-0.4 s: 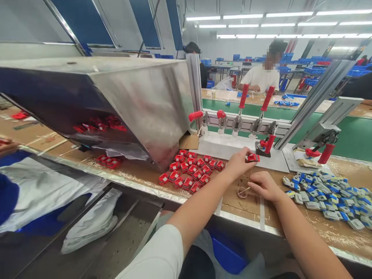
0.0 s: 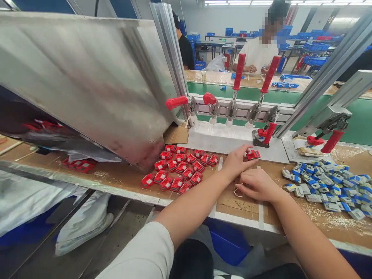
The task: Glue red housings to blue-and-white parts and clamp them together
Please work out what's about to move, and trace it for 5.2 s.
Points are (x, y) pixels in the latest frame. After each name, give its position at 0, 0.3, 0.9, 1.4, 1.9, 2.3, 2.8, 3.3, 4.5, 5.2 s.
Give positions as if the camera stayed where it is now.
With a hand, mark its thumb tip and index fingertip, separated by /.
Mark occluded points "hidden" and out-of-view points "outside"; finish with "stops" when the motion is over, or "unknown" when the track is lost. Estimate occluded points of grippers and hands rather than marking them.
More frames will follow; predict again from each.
red plastic housing: (252, 155) (248, 154) (247, 158) (249, 160) (246, 160) (247, 160) (248, 159) (248, 160) (247, 159) (248, 154)
thin glue applicator stick: (238, 188) (237, 186) (248, 182) (256, 159) (254, 159) (256, 160) (247, 183) (252, 172) (258, 159) (239, 188)
left hand: (256, 160)/(253, 149) (253, 159)/(253, 150) (252, 165)/(251, 157) (252, 167)/(250, 160) (252, 166)/(249, 161) (251, 166)/(250, 161) (252, 166)/(250, 161) (252, 167)/(250, 161) (252, 166)/(249, 163) (252, 159)/(249, 151)
right hand: (238, 186)/(247, 190) (238, 185)/(248, 191) (250, 172)/(260, 181) (261, 154)/(264, 164) (259, 155)/(264, 166) (260, 155)/(265, 166) (250, 173)/(261, 184) (255, 164)/(265, 176) (264, 155)/(273, 169) (278, 169)/(282, 169)

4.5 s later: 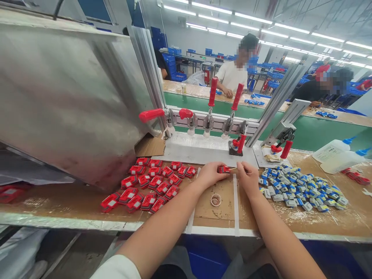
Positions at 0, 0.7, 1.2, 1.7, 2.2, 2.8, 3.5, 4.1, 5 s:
red plastic housing: (224, 169) (224, 164) (220, 161) (224, 164) (227, 166) (236, 163) (231, 163) (231, 162) (227, 159)
thin glue applicator stick: (232, 168) (216, 198) stops
blue-and-white part: hidden (259, 179) (235, 159) (236, 165) (233, 167) hidden hidden hidden hidden
left hand: (229, 175)/(226, 172) (228, 168)/(225, 161) (226, 166)/(223, 157) (231, 171)/(228, 160) (232, 173)/(231, 163) (235, 170)/(237, 159) (233, 172)/(234, 159) (236, 169)/(235, 158) (231, 166)/(228, 155)
right hand: (237, 164)/(245, 176) (251, 175)/(254, 175) (236, 164)/(235, 155) (239, 169)/(236, 161) (235, 170)/(232, 164) (236, 166)/(235, 158) stops

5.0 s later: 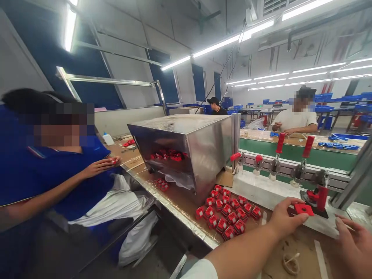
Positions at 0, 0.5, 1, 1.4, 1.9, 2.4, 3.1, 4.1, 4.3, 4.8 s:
red plastic housing: (302, 208) (293, 204) (298, 207) (296, 203) (293, 199) (315, 195) (314, 191) (312, 190) stops
red-handled toggle clamp lever: (322, 198) (336, 193) (336, 167) (336, 148) (336, 148) (336, 148) (350, 169) (331, 189) (330, 190) (322, 197)
red housing with blue-and-white insert: (313, 195) (313, 195) (313, 195) (313, 195) (324, 203) (324, 236) stops
left hand: (309, 220)/(304, 204) (301, 212)/(299, 201) (300, 212)/(302, 202) (300, 209)/(299, 200) (300, 207)/(296, 196) (320, 203)/(318, 192) (317, 195)/(315, 186) (319, 195)/(316, 187) (319, 196)/(316, 187) (316, 199)/(314, 186)

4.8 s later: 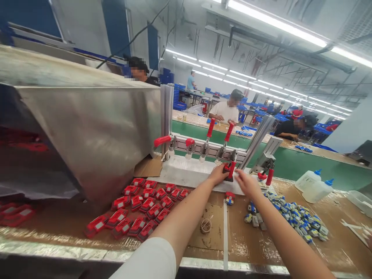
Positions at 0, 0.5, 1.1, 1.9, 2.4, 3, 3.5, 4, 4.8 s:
large red-handled toggle clamp lever: (270, 177) (275, 177) (290, 179) (290, 179) (285, 159) (282, 147) stops
red housing with blue-and-white insert: (229, 198) (229, 198) (229, 198) (229, 198) (229, 198) (229, 198) (229, 198) (218, 190) (198, 173)
red housing with blue-and-white insert: (262, 176) (262, 176) (262, 178) hidden hidden (245, 180) (242, 179) (219, 196) (203, 171)
left hand: (229, 173)/(229, 164) (230, 173)/(229, 165) (230, 175)/(229, 167) (230, 176)/(229, 167) (229, 180)/(230, 173) (220, 196)/(223, 189) (216, 194)/(221, 191) (215, 191)/(218, 186) (210, 186)/(210, 186)

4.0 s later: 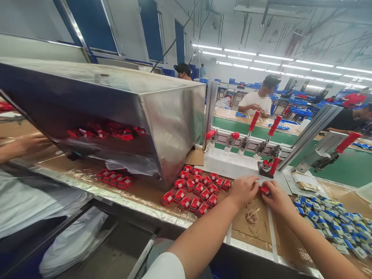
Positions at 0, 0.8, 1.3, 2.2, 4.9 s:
red housing with blue-and-white insert: (259, 184) (236, 165) hidden hidden hidden
red housing with blue-and-white insert: (265, 190) (244, 164) hidden hidden hidden
left hand: (258, 184)/(260, 181) (253, 179)/(252, 179) (255, 181)/(254, 182) (231, 186)/(229, 183) unknown
right hand: (262, 194)/(261, 188) (246, 175)/(244, 168) unknown

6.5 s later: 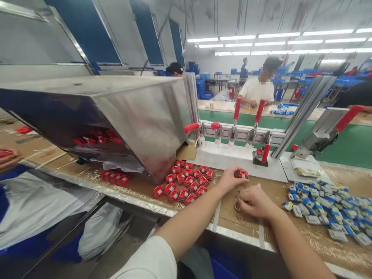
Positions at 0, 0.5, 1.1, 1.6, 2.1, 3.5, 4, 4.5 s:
thin glue applicator stick: (239, 201) (251, 177) (249, 177) (249, 178) (249, 177) (252, 178) (241, 204) (253, 178)
red plastic housing: (241, 174) (243, 180) (243, 180) (244, 181) (243, 180) (243, 180) (243, 175) (245, 178)
right hand: (241, 203)/(250, 209) (256, 174)/(261, 185) (254, 175)/(261, 186) (254, 176)/(261, 187) (252, 177)/(260, 188) (256, 176)/(264, 188) (241, 201)/(253, 210) (259, 179)/(264, 193)

